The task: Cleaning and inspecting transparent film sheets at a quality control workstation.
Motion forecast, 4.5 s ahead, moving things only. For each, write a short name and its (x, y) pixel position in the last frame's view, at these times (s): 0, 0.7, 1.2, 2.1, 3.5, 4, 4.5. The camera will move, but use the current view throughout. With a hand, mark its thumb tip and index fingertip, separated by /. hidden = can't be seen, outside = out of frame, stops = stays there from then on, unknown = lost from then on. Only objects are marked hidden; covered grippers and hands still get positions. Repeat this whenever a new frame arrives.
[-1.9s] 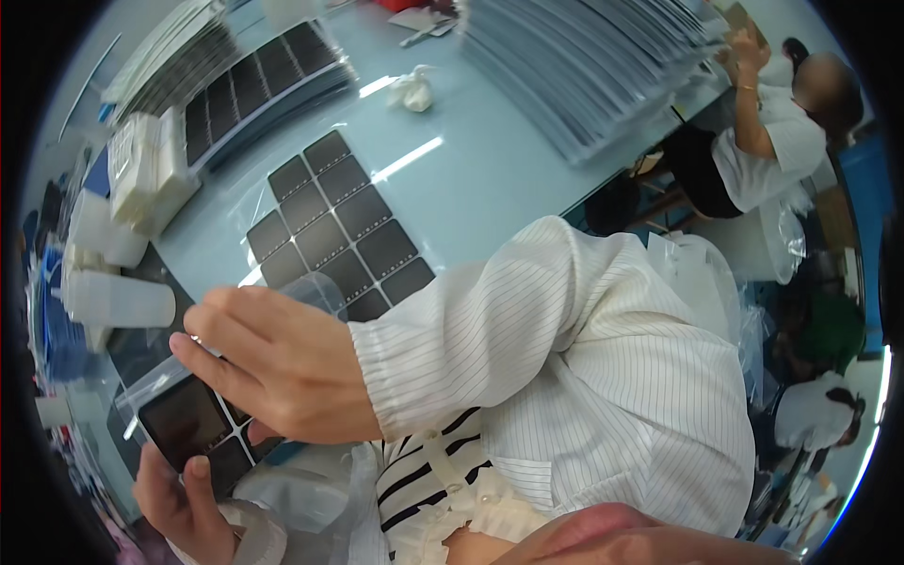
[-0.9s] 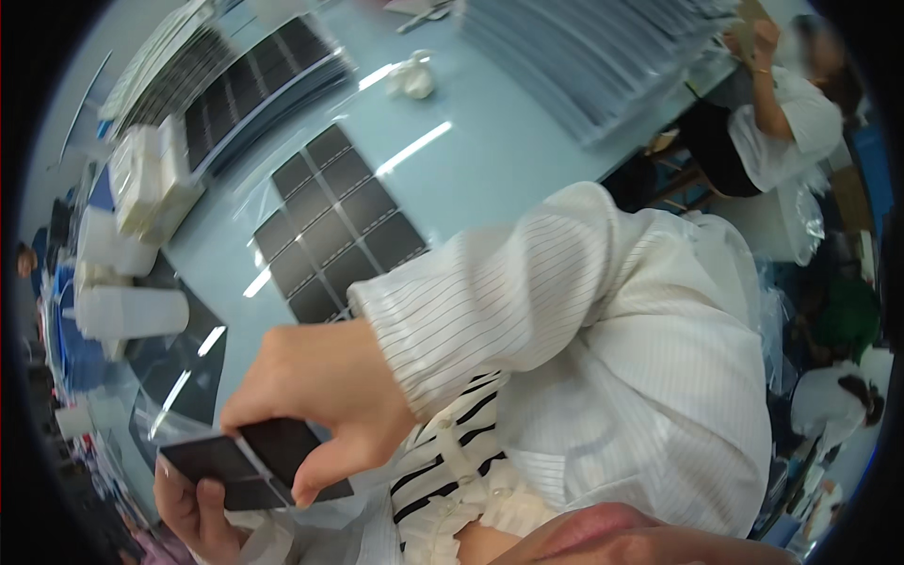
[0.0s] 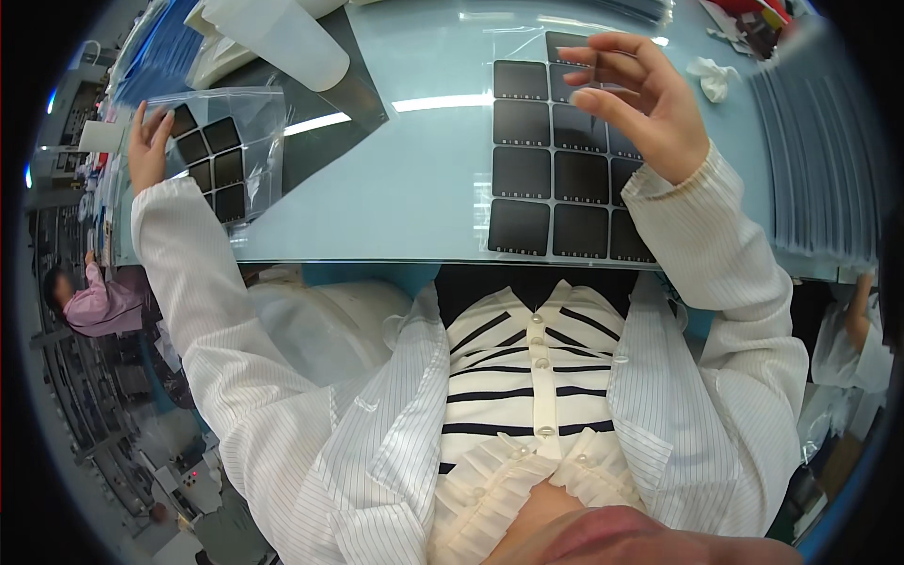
clear plastic bag of dark film panels: (223, 155) (159, 211) stops
single dark film panel: (595, 66) (514, 70) (516, 45) hidden hidden hidden hidden
crumpled white wiping cloth: (712, 78) (712, 78) (712, 78) (712, 78) hidden hidden (449, 102)
left hand: (164, 114)/(151, 100) (474, 49)/(483, 25) (459, 49)/(482, 5) (453, 19)/outside (342, 24)/outside outside outside
right hand: (584, 98)/(589, 42) (505, 85)/(516, 60) (499, 55)/(516, 39) (659, 70)/(648, 27) outside outside (460, 72)/(450, 46)

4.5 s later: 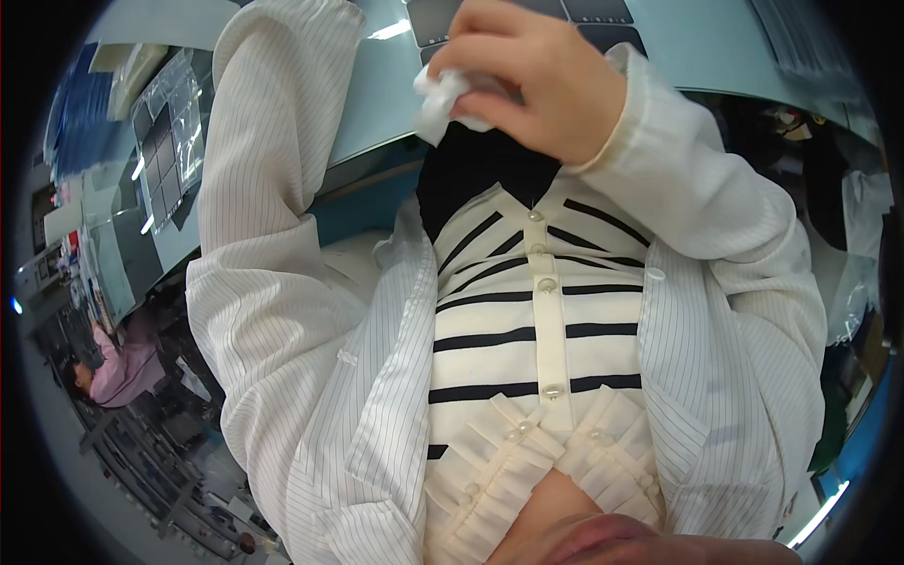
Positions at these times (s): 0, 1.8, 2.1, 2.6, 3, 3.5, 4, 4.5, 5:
crumpled white wiping cloth: (452, 102) (510, 160) (458, 231) (468, 196) (467, 193) (472, 54) outside outside (451, 97)
left hand: outside (362, 43)/(372, 6) (369, 51)/(381, 12) (365, 47)/(380, 8) (368, 46)/(378, 3) (358, 35)/outside (350, 33)/outside (352, 15)/outside (379, 40)/outside
right hand: (464, 72)/(454, 45) (537, 154)/(514, 132) (500, 209)/(480, 190) (513, 161)/(486, 140) (507, 135)/(485, 119) (503, 62)/(485, 32) outside (429, 0)/outside (496, 73)/(472, 49)

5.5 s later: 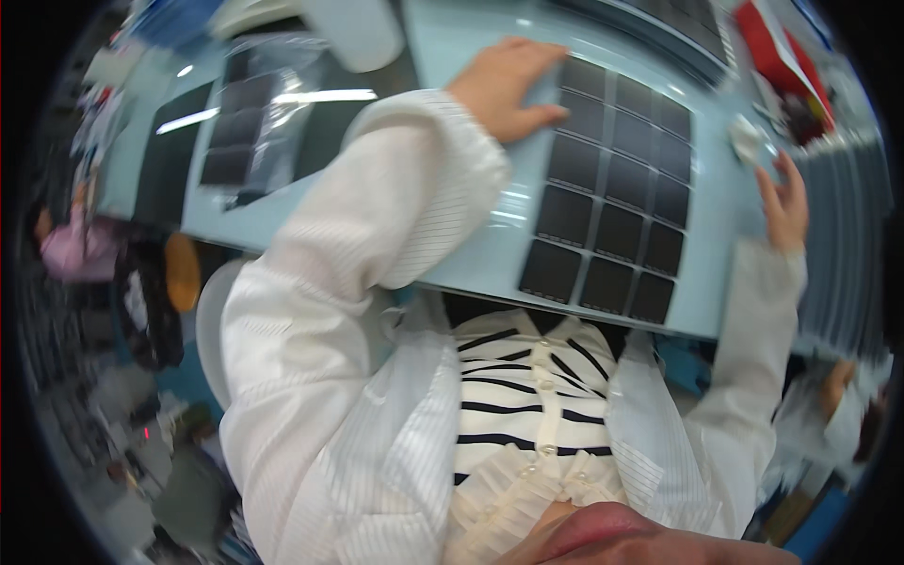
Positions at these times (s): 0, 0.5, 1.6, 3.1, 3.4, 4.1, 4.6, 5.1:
transparent film sheet with dark panels: (624, 184) (624, 184) (645, 183) hidden hidden hidden hidden hidden
transparent film sheet with dark panels: (678, 21) (678, 21) (678, 21) (678, 21) (678, 21) (678, 21) (678, 21) (650, 7)
left hand: (562, 111)/(571, 54) (580, 115)/(579, 56) (583, 101)/(576, 51) (520, 71)/(537, 51) (519, 70)/(537, 49) (572, 80)/(580, 58) (593, 82)/(589, 61) (580, 85)/(584, 64)
right hand: (764, 175)/(778, 156) (745, 270)/(731, 235) (676, 302)/(702, 248) unknown

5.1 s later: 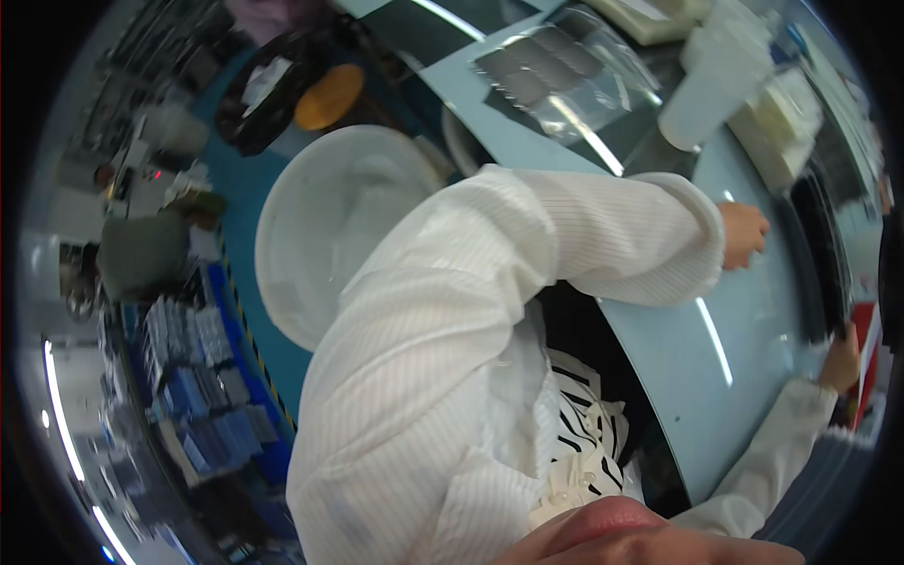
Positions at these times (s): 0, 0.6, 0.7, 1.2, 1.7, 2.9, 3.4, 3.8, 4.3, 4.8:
transparent film sheet with dark panels: (819, 261) (729, 338) (715, 336) (706, 356) (688, 373) (702, 377) (692, 379) (685, 373) (684, 368) (729, 374)
left hand: (743, 267)/(755, 255) (771, 243)/(753, 260) (757, 257)/(743, 264) (755, 252)/(746, 257) (765, 248)/(768, 250) (774, 245)/(778, 244) (768, 230)/(773, 233) (769, 223)/(772, 225) (777, 230)/(768, 242) (758, 284)/(760, 284)
right hand: (840, 337)/(847, 326) (643, 415)/(679, 384) (689, 409)/(722, 382) (748, 397)/(739, 411) (737, 424)/(734, 436) (736, 426)/(733, 436) (733, 433)/(733, 439) (745, 428)/(737, 439) (775, 415)/(775, 393) (794, 459)/(800, 456)

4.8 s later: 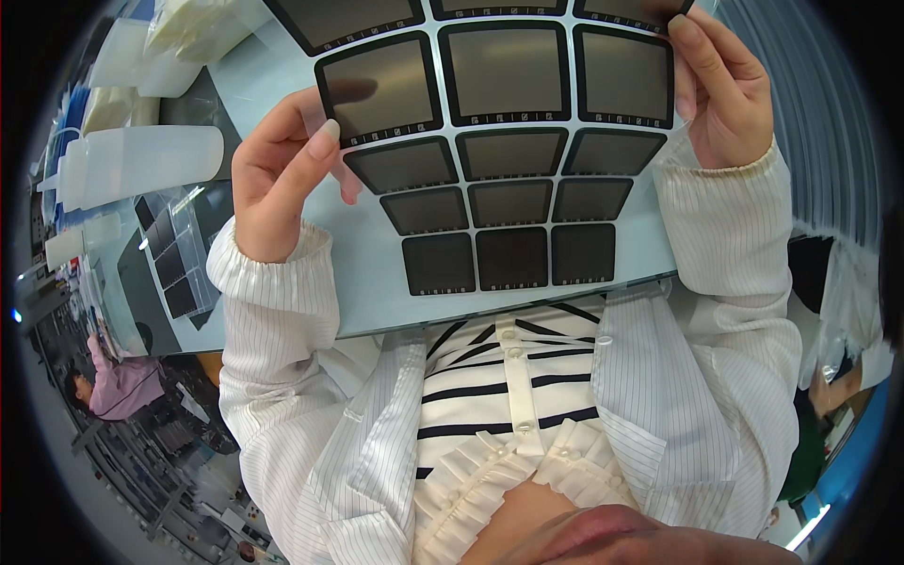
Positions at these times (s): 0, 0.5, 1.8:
transparent film sheet with dark panels: (510, 153) (501, 167) (537, 138)
left hand: (322, 125)/(357, 86) (325, 135)/(348, 96) (311, 155)/(352, 74)
right hand: (755, 79)/(758, 73) (694, 30)/(663, 7) (714, 28)/outside

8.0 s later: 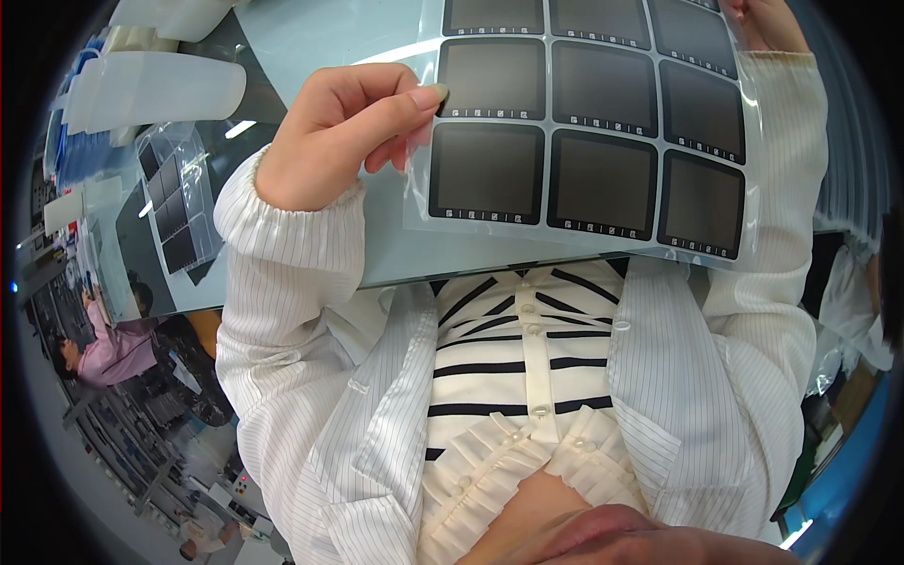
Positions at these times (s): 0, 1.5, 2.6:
transparent film sheet with dark panels: (600, 35) (596, 28) (529, 62)
left hand: (436, 91)/(414, 144) (455, 124)/(418, 171) (441, 169)/(401, 184)

